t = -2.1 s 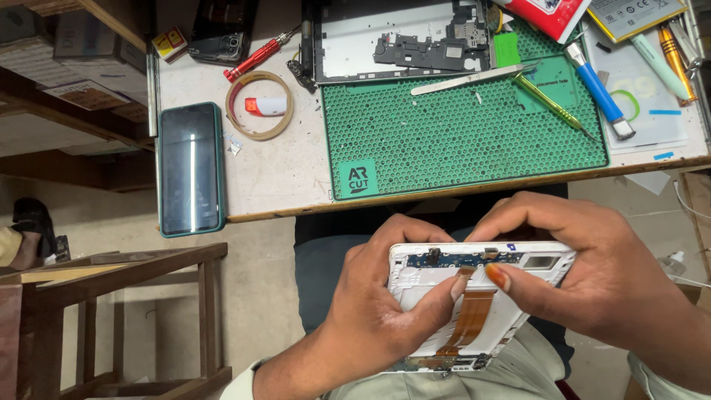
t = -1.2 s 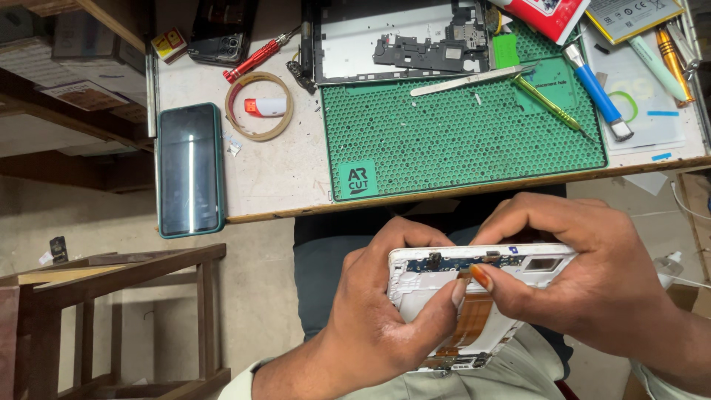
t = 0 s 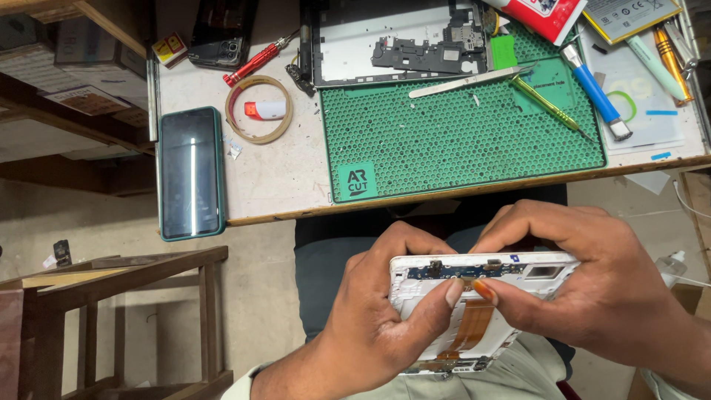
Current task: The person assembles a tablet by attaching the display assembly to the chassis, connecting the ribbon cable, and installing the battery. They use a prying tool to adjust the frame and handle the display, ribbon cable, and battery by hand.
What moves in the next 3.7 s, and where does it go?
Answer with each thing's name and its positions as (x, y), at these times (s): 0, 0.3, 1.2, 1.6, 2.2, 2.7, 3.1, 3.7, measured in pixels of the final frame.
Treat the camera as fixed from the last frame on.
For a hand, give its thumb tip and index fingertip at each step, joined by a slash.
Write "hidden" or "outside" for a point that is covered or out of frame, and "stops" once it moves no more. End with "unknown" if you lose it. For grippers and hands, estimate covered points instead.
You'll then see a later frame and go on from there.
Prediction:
white tablet with exposed circuit boards: (468, 316) (468, 316) (470, 318) (469, 317) (469, 317) (467, 312) (452, 281) (408, 185)
left hand: (455, 289)/(443, 260) (456, 293)/(444, 257) (460, 292)/(444, 273) (457, 288)/(443, 259) (462, 288)/(448, 264) (458, 277)/(444, 251) (427, 260)/(430, 213) (416, 263)/(416, 220)
right hand: (484, 300)/(488, 264) (482, 299)/(488, 263) (487, 297)/(502, 267) (487, 299)/(490, 265) (487, 299)/(497, 266) (489, 285)/(491, 256) (490, 228)/(462, 194) (514, 191)/(508, 151)

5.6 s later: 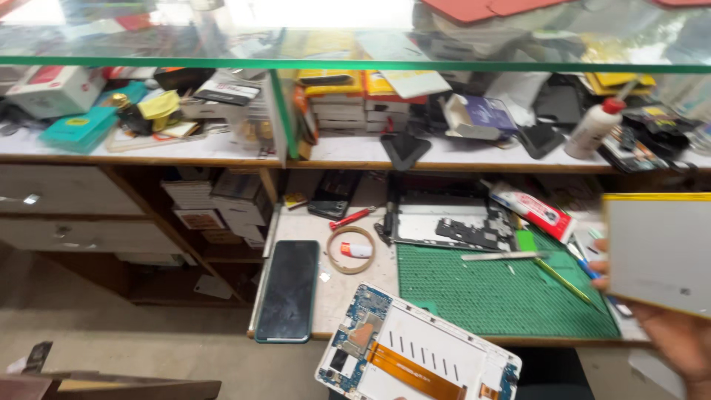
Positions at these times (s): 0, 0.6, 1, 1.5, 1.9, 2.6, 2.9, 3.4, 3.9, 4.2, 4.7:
white tablet with exposed circuit boards: hidden (419, 370) (435, 361) (446, 355) (446, 355) (464, 388) outside outside outside outside outside
yellow-edged Samsung battery: (669, 253) (580, 345) (517, 346) (482, 365) (470, 366) (480, 399) outside outside outside outside outside
right hand: (674, 265)/(621, 239) (650, 393)/(549, 318) outside/(528, 328) outside/(493, 348) outside/(477, 360) outside/(502, 385) (600, 359)/(594, 349) outside/(520, 361) outside/(521, 367) outside/(523, 376) outside/(524, 375)

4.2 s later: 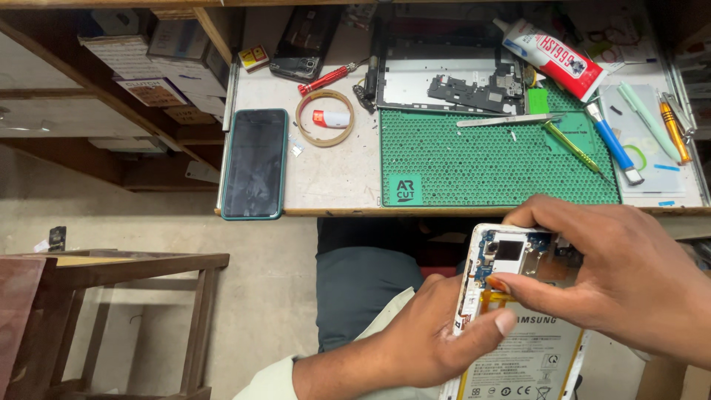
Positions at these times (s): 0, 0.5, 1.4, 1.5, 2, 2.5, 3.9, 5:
white tablet with exposed circuit boards: (524, 323) (524, 329) (526, 333) (526, 333) (528, 333) (530, 334) (513, 335) (507, 316)
yellow-edged Samsung battery: (527, 352) (524, 359) (526, 361) (525, 361) (527, 360) (529, 361) (512, 361) (506, 342)
left hand: (506, 322)/(507, 315) (499, 320)/(507, 304) (496, 330)/(506, 318) (502, 331)/(508, 317) (506, 346)/(509, 320) (507, 348)/(513, 322) (486, 306)/(492, 314) (462, 279)/(478, 285)
right hand: (492, 282)/(510, 242) (511, 281)/(511, 241) (518, 291)/(515, 248) (517, 292)/(516, 248) (515, 294)/(518, 250) (523, 302)/(518, 252) (507, 295)/(493, 244) (546, 275)/(530, 244)

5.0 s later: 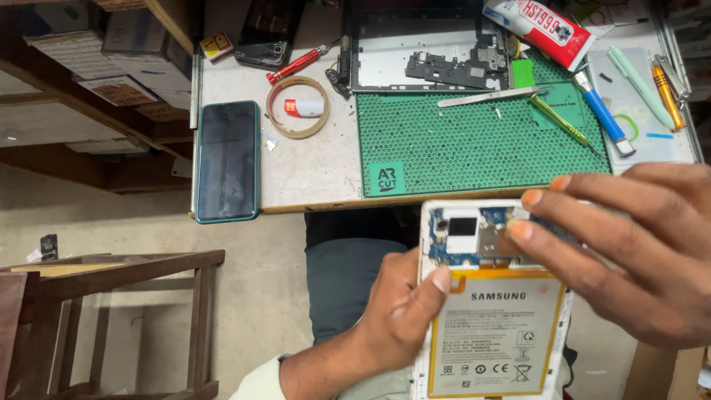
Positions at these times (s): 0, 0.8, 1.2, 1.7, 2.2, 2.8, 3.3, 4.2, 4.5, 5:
white tablet with exposed circuit boards: (494, 306) (514, 320) (516, 320) (489, 287) (501, 181) (464, 168) stops
yellow-edged Samsung battery: (493, 332) (511, 356) (514, 357) (499, 299) (515, 180) (472, 158) stops
left hand: (447, 271)/(465, 274) (471, 295)/(494, 224) (479, 303)/(493, 228) (456, 258)/(452, 216) (455, 210)/(392, 143) (422, 191)/(416, 183) (432, 190)/(398, 160) (431, 189)/(389, 171) stops
right hand: (534, 260)/(514, 231) (553, 364)/(478, 265) (539, 367)/(474, 262) (551, 237)/(551, 152) (478, 146)/(459, 135) (459, 155)/(449, 129) (450, 203)/(436, 184) (452, 207)/(441, 185) (454, 205)/(438, 183) (468, 209)/(443, 188)

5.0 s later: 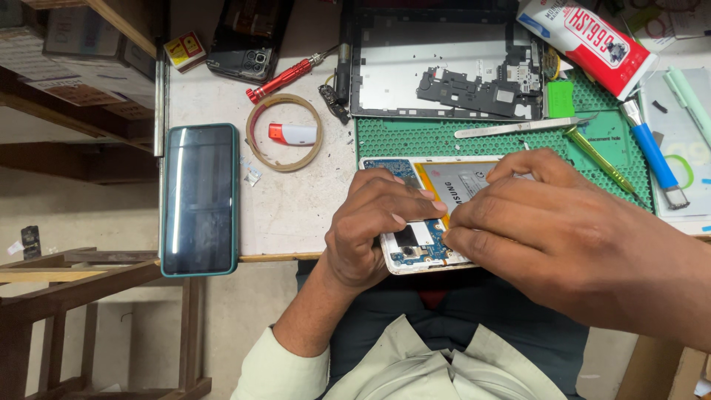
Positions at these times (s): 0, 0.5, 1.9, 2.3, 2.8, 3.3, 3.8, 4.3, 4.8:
right hand: (487, 268)/(457, 241) (469, 296)/(458, 248) (462, 267)/(468, 245) (461, 267)/(468, 236) (461, 272)/(467, 254) (462, 267)/(466, 249) (460, 264)/(462, 254) (456, 256)/(467, 234) (462, 262)/(463, 243)

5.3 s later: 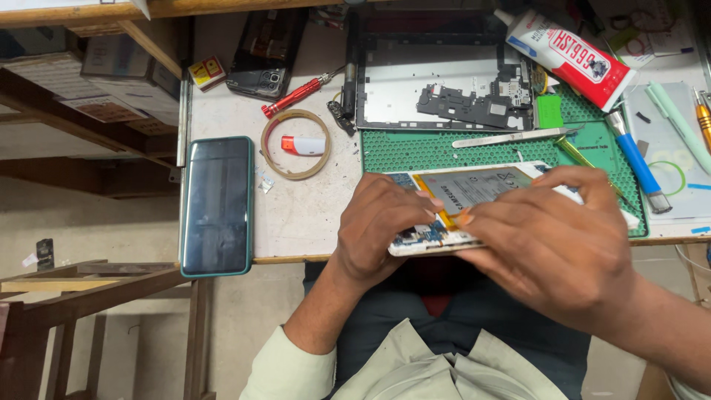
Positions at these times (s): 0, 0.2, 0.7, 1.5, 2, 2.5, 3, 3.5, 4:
white tablet with exposed circuit boards: (500, 207) (502, 196) (511, 191) (495, 171) (477, 162) (483, 159) stops
left hand: (442, 231)/(424, 213) (439, 217)/(423, 204) (432, 203)/(417, 188) (411, 180)/(398, 168) (402, 166)/(387, 157) (408, 165)/(393, 155) (411, 164)/(396, 153) stops
right hand: (460, 245)/(475, 222) (477, 220)/(487, 199) (456, 219)/(449, 191) (450, 188)/(415, 179) (438, 176)/(404, 163) (438, 170)/(407, 159) (445, 168)/(407, 154) stops

